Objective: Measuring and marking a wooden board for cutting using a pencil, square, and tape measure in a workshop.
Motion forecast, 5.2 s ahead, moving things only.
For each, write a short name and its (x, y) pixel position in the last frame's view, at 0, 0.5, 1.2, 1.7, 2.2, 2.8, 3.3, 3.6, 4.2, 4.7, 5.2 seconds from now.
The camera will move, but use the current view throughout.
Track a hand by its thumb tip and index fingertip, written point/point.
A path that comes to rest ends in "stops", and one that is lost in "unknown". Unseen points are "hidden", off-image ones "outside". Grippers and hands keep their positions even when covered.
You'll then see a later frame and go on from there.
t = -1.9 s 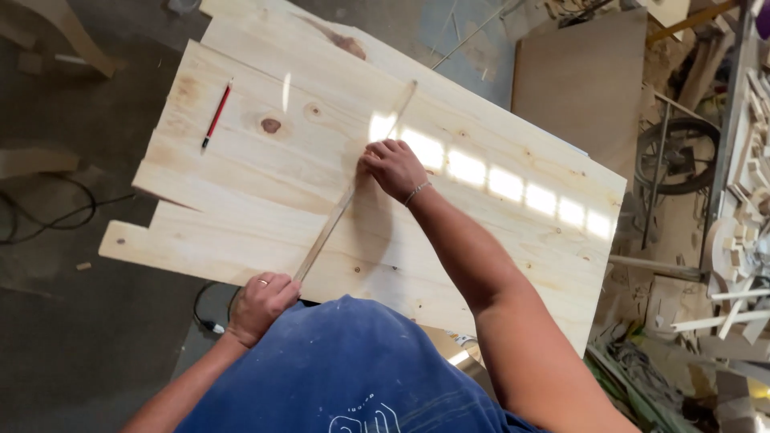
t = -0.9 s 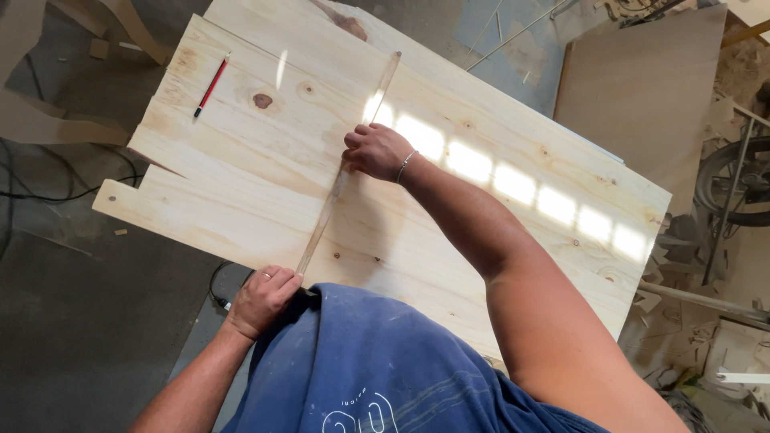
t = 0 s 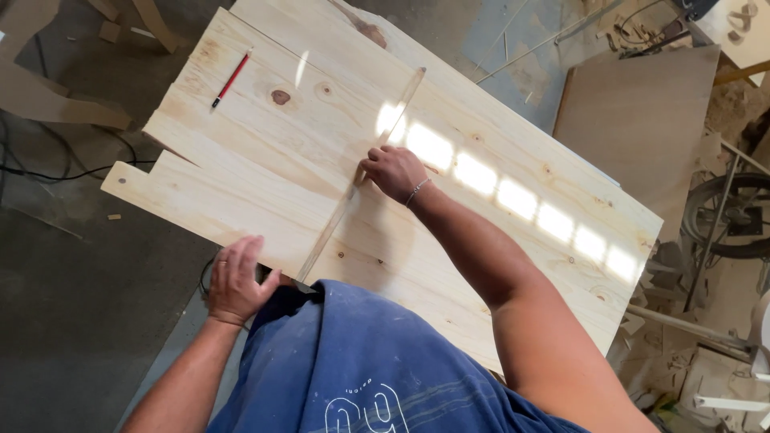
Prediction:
thin wooden strip: (361, 176) (356, 177) (349, 172) (350, 176) (341, 162) (358, 166) (362, 163) stops
left hand: (282, 270)/(265, 241) (300, 280)/(292, 270) (291, 271)/(277, 273) (294, 273)/(279, 267) (261, 253)/(236, 230) (254, 236)/(238, 219) (243, 241)/(235, 219) (240, 240)/(232, 220) stops
right hand: (365, 177)/(370, 171) (367, 173)/(368, 167) (357, 167)/(361, 162) (359, 169)/(364, 167) (359, 169)/(367, 173) (356, 169)/(366, 172) (355, 162)/(365, 171) (356, 156)/(366, 168) stops

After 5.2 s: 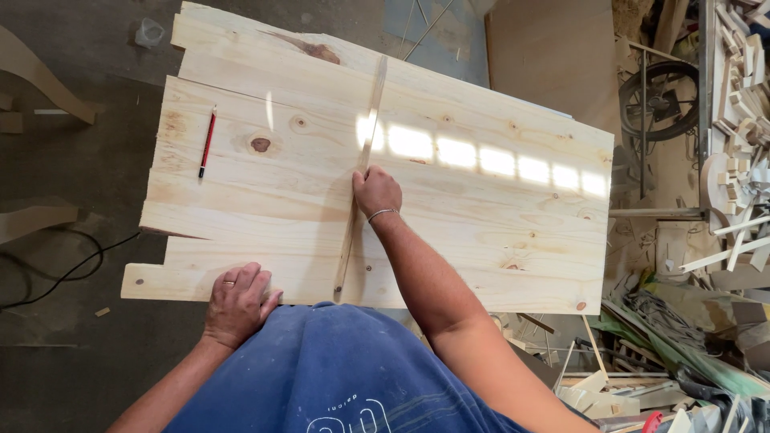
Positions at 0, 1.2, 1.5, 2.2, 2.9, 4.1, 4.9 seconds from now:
thin wooden strip: (362, 174) (354, 168) (358, 171) (344, 190) (353, 193) (352, 199) (355, 193)
left hand: (280, 291)/(266, 276) (279, 289)/(267, 274) (281, 291)/(264, 276) (283, 289)/(249, 265) (340, 304)/(326, 298) (347, 280)/(343, 264) (379, 200)/(375, 191)
right hand: (354, 175)/(365, 186) (363, 171)/(368, 171) stops

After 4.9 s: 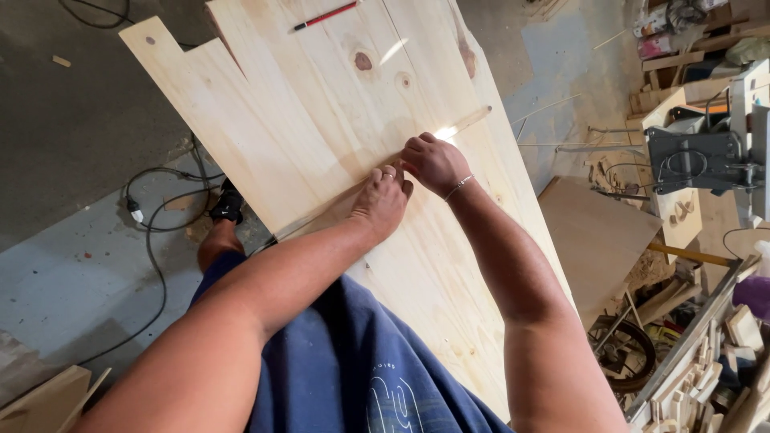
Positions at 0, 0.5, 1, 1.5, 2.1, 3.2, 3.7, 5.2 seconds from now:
thin wooden strip: (385, 170) (393, 168) (393, 172) (382, 169) (372, 159) (402, 161) (406, 162) (412, 160)
left hand: (398, 195)/(401, 186) (409, 218)/(410, 190) (409, 217)/(409, 188) (398, 231)/(400, 190) (395, 223)/(393, 183) (395, 201)/(391, 180) (387, 198)/(386, 181) (376, 183)/(386, 171)
right hand: (399, 166)/(411, 161) (418, 149)/(421, 139) (439, 144)/(439, 131) (443, 160)/(446, 146) (443, 185)/(448, 175) (351, 263)/(367, 245) (318, 264)/(340, 240) (297, 222)/(331, 205)

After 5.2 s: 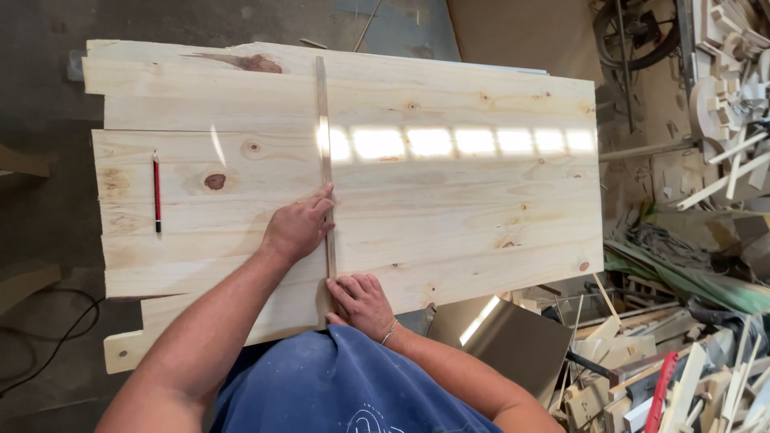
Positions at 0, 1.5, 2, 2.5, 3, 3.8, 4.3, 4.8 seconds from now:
thin wooden strip: (327, 186) (324, 188) (322, 183) (323, 179) (352, 185) (433, 160) stops
left hand: (330, 226)/(325, 211) (319, 253)/(320, 216) (317, 248)/(317, 207) (317, 246)/(318, 202) (320, 245)/(320, 203) (188, 239)/(145, 214) (189, 239)/(146, 213) (194, 241)/(149, 216)
right hand: (324, 314)/(326, 280) (323, 301)/(331, 261) (327, 289)/(333, 251) (327, 286)/(337, 247) (342, 275)/(352, 241) (344, 167)/(366, 138) (317, 77)/(346, 50) (219, 120)/(225, 75)

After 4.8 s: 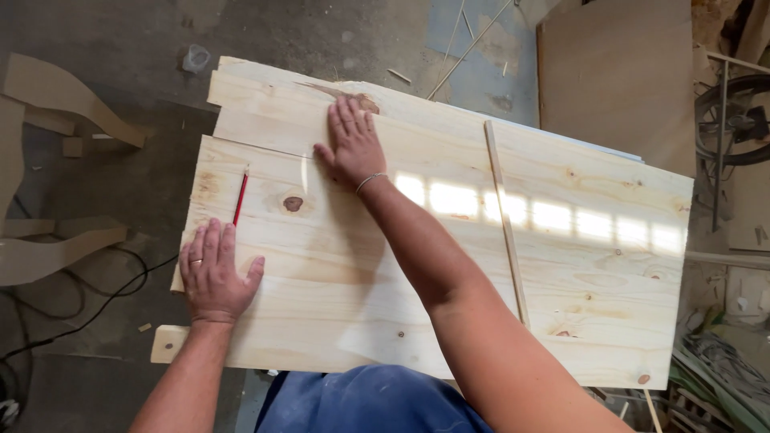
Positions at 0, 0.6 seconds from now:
right hand: (314, 148)/(330, 108) (276, 252)/(258, 239)

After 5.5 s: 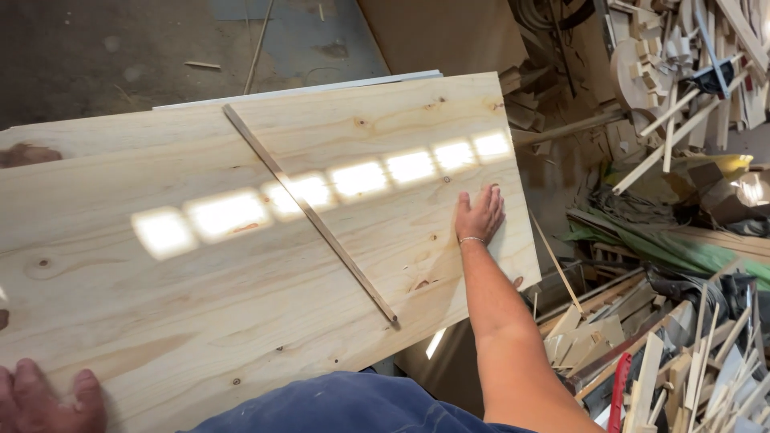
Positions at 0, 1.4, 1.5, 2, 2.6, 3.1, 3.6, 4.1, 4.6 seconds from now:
thin wooden strip: (310, 214) (255, 267) (205, 276) (124, 292) (109, 279) (112, 272) (109, 282) (116, 272) (114, 268)
right hand: (464, 194)/(490, 186) (253, 369)/(268, 349) (205, 389)/(224, 365) outside outside/(142, 432) outside/(140, 425) outside/(137, 426) outside/(152, 420) outside

